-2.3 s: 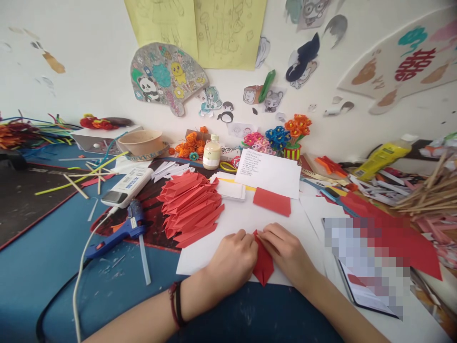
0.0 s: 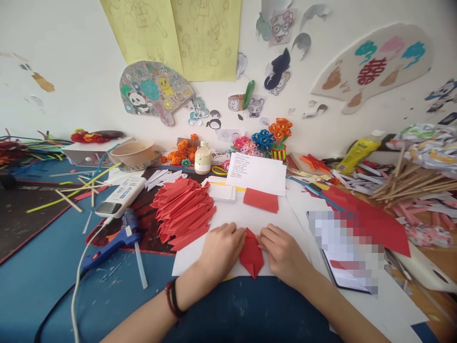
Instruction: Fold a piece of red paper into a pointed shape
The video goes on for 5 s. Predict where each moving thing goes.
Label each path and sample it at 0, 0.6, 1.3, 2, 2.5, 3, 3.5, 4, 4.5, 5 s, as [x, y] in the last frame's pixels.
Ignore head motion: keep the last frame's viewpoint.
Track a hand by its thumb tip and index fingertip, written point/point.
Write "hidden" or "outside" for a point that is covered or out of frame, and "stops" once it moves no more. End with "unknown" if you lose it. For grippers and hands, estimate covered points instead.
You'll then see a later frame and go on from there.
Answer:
red paper folded into a pointed strip: [251, 253] [252, 254] [250, 242] [251, 242] stops
left hand: [242, 235]/[239, 240] [251, 230]/[247, 236] [240, 234]/[240, 234] [240, 237]/[241, 235] [243, 233]/[246, 231] [242, 229]/[249, 232] [245, 236]/[252, 237] [245, 243]/[244, 249] stops
right hand: [267, 240]/[263, 254] [259, 233]/[260, 242] [260, 235]/[265, 242] [262, 235]/[264, 238] [262, 237]/[267, 242] [262, 234]/[264, 236] [271, 234]/[258, 235] [264, 241]/[262, 248] stops

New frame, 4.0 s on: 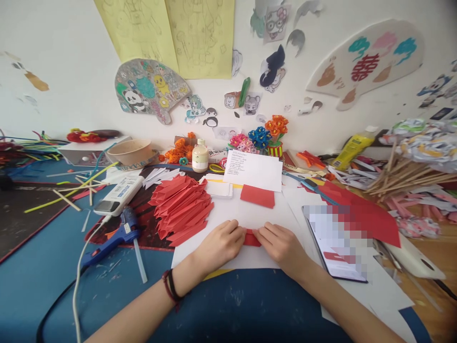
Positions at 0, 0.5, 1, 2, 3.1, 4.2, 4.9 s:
left hand: [241, 237]/[240, 243] [240, 237]/[239, 242] [240, 238]/[239, 240] [229, 239]/[243, 233] [239, 240]/[243, 228] [238, 233]/[237, 236] [235, 229]/[235, 237]
right hand: [260, 234]/[258, 242] [260, 233]/[259, 240] [261, 233]/[259, 241] [279, 241]/[266, 242] [271, 239]/[255, 228] [265, 239]/[260, 243] [261, 232]/[261, 236]

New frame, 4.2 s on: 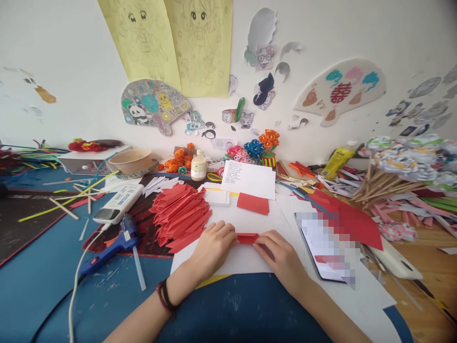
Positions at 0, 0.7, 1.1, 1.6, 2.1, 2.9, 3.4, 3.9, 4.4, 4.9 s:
left hand: [236, 238]/[234, 242] [232, 235]/[232, 243] [236, 237]/[233, 239] [234, 233]/[233, 240] [233, 235]/[233, 239] [233, 235]/[246, 239] [231, 239]/[245, 245] [227, 239]/[233, 247] [229, 232]/[236, 234] [240, 235]/[238, 236]
right hand: [260, 244]/[256, 248] [256, 237]/[257, 242] [256, 233]/[258, 241] [256, 234]/[259, 241] [256, 237]/[260, 242] [259, 238]/[259, 233] [262, 240]/[258, 231] [262, 240]/[259, 234] [261, 240]/[258, 236] [253, 235]/[261, 241]

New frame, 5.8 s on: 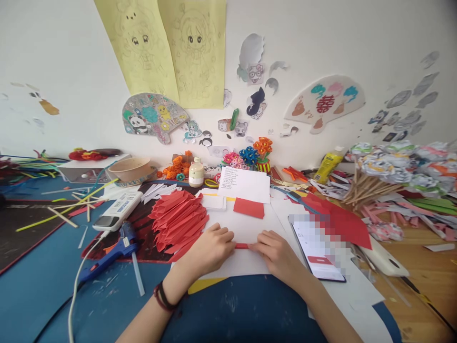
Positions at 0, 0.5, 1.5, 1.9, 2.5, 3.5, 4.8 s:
red paper folded into a pointed strip: [242, 246] [248, 246] [217, 229] [214, 233] [195, 213] hidden hidden
left hand: [235, 248]/[229, 251] [238, 244]/[236, 249] [208, 231]/[209, 235] [204, 230]/[204, 238] [182, 217]/[180, 224] [165, 206]/[163, 213] [219, 226]/[225, 217]
right hand: [259, 246]/[251, 251] [256, 243]/[259, 253] [235, 220]/[227, 224] [235, 225]/[225, 227] [240, 219]/[229, 212] [257, 210]/[251, 207] [260, 210]/[255, 216]

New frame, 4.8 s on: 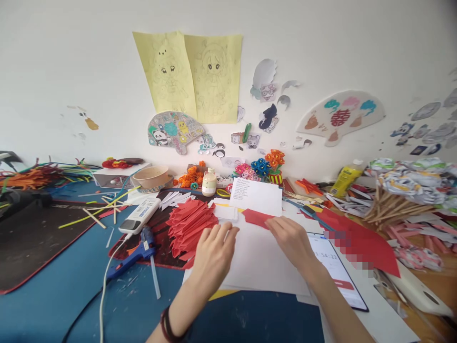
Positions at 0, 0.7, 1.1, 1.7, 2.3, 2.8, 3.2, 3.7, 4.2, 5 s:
rectangular red paper sheet: [260, 219] [256, 264] [256, 265] [254, 261] [256, 250] [257, 259] [255, 259] [252, 258] [255, 252] [250, 249]
left hand: [232, 237]/[238, 229] [241, 263]/[245, 272] [237, 260]/[246, 266] [251, 291]/[263, 277] [252, 260]/[256, 252] [231, 252]/[225, 269] [250, 249]/[250, 238] [250, 242]/[251, 246] [257, 240]/[255, 240] [245, 231]/[244, 236]
right hand: [272, 225]/[268, 230] [274, 266]/[269, 274] [272, 265]/[267, 269] [271, 262]/[265, 267] [270, 261]/[264, 268] [275, 262]/[271, 268] [269, 258]/[266, 261] [268, 253]/[263, 258] [267, 245]/[264, 249] [265, 240]/[260, 246]

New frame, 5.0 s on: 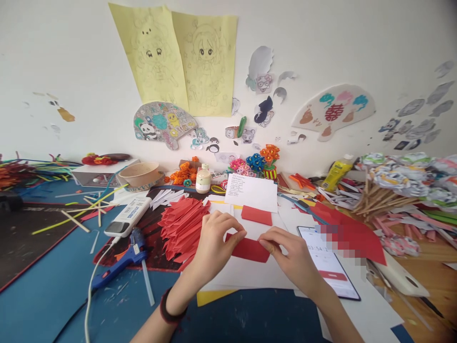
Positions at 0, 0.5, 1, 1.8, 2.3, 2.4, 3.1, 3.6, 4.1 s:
rectangular red paper sheet: [250, 250] [254, 250] [258, 240] stops
left hand: [244, 231]/[243, 237] [249, 245]/[247, 250] [247, 236]/[247, 242] [241, 240]/[245, 247] [241, 240]/[245, 248] [241, 240]/[245, 248] [242, 239]/[246, 244] [241, 242]/[245, 250] [241, 241]/[245, 249]
right hand: [264, 239]/[259, 246] [258, 224]/[254, 226] [257, 233]/[257, 244] [255, 235]/[259, 246] [255, 235]/[261, 247] [255, 235]/[260, 246] [257, 233]/[262, 245] [256, 234]/[261, 245] [256, 235]/[265, 247]

